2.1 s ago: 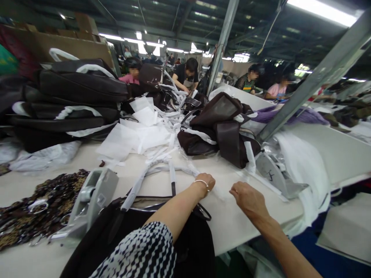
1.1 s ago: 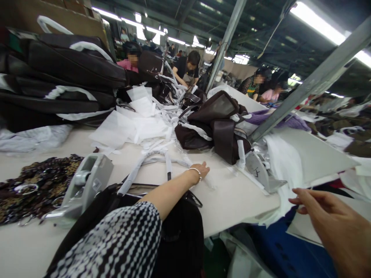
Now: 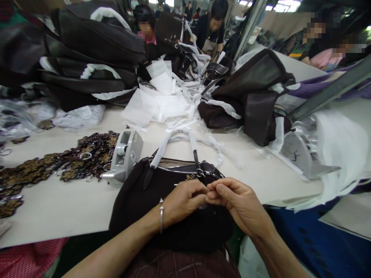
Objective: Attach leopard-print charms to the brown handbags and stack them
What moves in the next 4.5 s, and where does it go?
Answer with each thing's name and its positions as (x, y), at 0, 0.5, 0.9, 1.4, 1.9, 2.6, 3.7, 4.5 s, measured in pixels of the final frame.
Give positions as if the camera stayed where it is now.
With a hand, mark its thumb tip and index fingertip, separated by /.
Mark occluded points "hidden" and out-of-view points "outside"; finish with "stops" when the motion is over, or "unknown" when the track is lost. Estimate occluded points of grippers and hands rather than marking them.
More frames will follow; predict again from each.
leopard-print beaded charm: (191, 181) (197, 189) (196, 191) (196, 188) (195, 191) (193, 186) (192, 187) (200, 191)
left hand: (208, 194)/(210, 198) (196, 179)/(196, 178) (194, 183)/(195, 180) (196, 186)/(197, 181) (196, 187)/(197, 183) (189, 183)/(195, 177) (195, 175)/(196, 183) (200, 186)/(200, 188)
right hand: (217, 186)/(213, 186) (233, 177)/(227, 174) (205, 186)/(201, 176) (208, 186)/(205, 178) (207, 186)/(206, 179) (209, 185)/(209, 181) (202, 182)/(199, 179) (209, 194)/(205, 195)

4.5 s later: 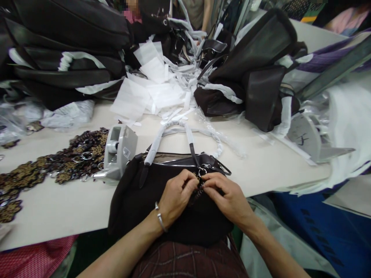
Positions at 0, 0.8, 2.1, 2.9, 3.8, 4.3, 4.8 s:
leopard-print beaded charm: (197, 185) (192, 190) (192, 189) (190, 180) (199, 179) (202, 178) (205, 179)
left hand: (196, 180)/(197, 182) (199, 179)/(198, 178) (198, 174)/(194, 178) (186, 161)/(185, 165) (196, 170)/(197, 166) (199, 168)/(202, 161) (202, 170)/(205, 162)
right hand: (207, 188)/(203, 189) (206, 187)/(203, 184) (204, 184)/(202, 183) (210, 166)/(209, 166) (208, 168)/(202, 166) (210, 166)/(205, 168) (214, 169)/(212, 173)

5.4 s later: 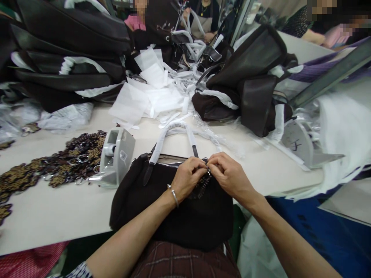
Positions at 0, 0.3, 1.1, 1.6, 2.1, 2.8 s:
left hand: (205, 169)/(207, 170) (208, 167)/(206, 170) (211, 171)/(206, 175) (203, 167)/(203, 171) (205, 171)/(206, 177) (206, 172)/(207, 178)
right hand: (211, 164)/(208, 168) (213, 165)/(207, 167) (220, 173)/(219, 171) (213, 168)/(210, 164) (210, 171)/(210, 169) (208, 172)/(209, 170)

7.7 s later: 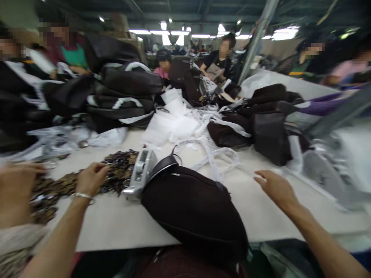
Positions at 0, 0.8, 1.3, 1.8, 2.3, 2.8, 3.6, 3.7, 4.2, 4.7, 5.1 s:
leopard-print beaded charm: hidden (169, 188) (185, 241) (208, 224) hidden hidden hidden hidden (209, 196) (214, 190) (216, 195)
left hand: (108, 168)/(104, 169) (180, 168)/(179, 171) (200, 217)/(198, 222) (217, 205)/(216, 209) (232, 214)/(233, 218) (209, 206)/(210, 211) (211, 215)/(211, 218) (211, 210)/(211, 214) (209, 184)/(206, 186) (216, 184)/(213, 183) (211, 185)/(213, 185)
right hand: (255, 179)/(253, 176) (261, 176)/(254, 172) (277, 184)/(273, 180) (274, 181)/(276, 176) (252, 188)/(247, 179) (245, 191)/(243, 186) (211, 205)/(201, 196) (213, 206)/(204, 198) (219, 196)/(214, 189) (219, 189)/(215, 188) (222, 190)/(221, 197)

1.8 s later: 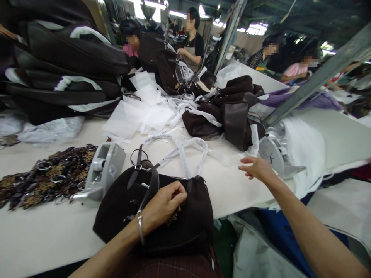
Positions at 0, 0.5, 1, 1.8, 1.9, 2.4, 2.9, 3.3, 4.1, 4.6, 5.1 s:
leopard-print beaded charm: (174, 216) hidden hidden hidden hidden (177, 188) (181, 182) (185, 186) (190, 195) (188, 191) (185, 190)
left hand: (185, 195)/(184, 200) (196, 203)/(196, 208) (177, 198)/(177, 203) (178, 206)/(178, 209) (178, 202)/(179, 205) (177, 176)/(175, 178) (183, 175)/(181, 175) (180, 177)/(183, 176) (190, 183)/(188, 184) (190, 172)/(187, 175) (187, 173)/(185, 173)
right hand: (238, 166)/(240, 161) (214, 177)/(211, 168) (211, 179)/(210, 174) (179, 197)/(169, 189) (181, 197)/(172, 190) (187, 186)/(183, 180) (186, 180)/(184, 179) (190, 181)/(190, 187) (196, 186)/(197, 193) (194, 181)/(196, 189) (189, 178)/(192, 185)

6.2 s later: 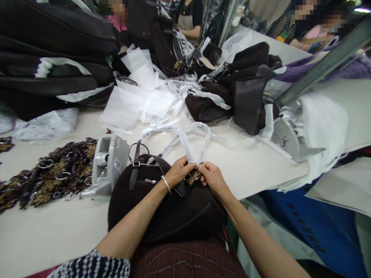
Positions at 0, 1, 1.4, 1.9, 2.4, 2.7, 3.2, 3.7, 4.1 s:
leopard-print beaded charm: (194, 177) (191, 175) (189, 174) (192, 180) (184, 184) (182, 184) (182, 180) (185, 186) (186, 185)
left hand: (196, 164)/(196, 164) (193, 162)/(193, 163) (189, 159)/(189, 161) (193, 186)/(189, 173) (188, 179)/(187, 173) (186, 180)/(186, 173) (187, 182)/(187, 175) (186, 175)/(189, 176) (186, 177)/(190, 175)
right hand: (198, 166)/(201, 172) (195, 166)/(196, 169) (196, 164)/(198, 167) (194, 177)/(195, 174) (200, 175)/(193, 166) (204, 167)/(199, 161) (197, 178)/(194, 179) stops

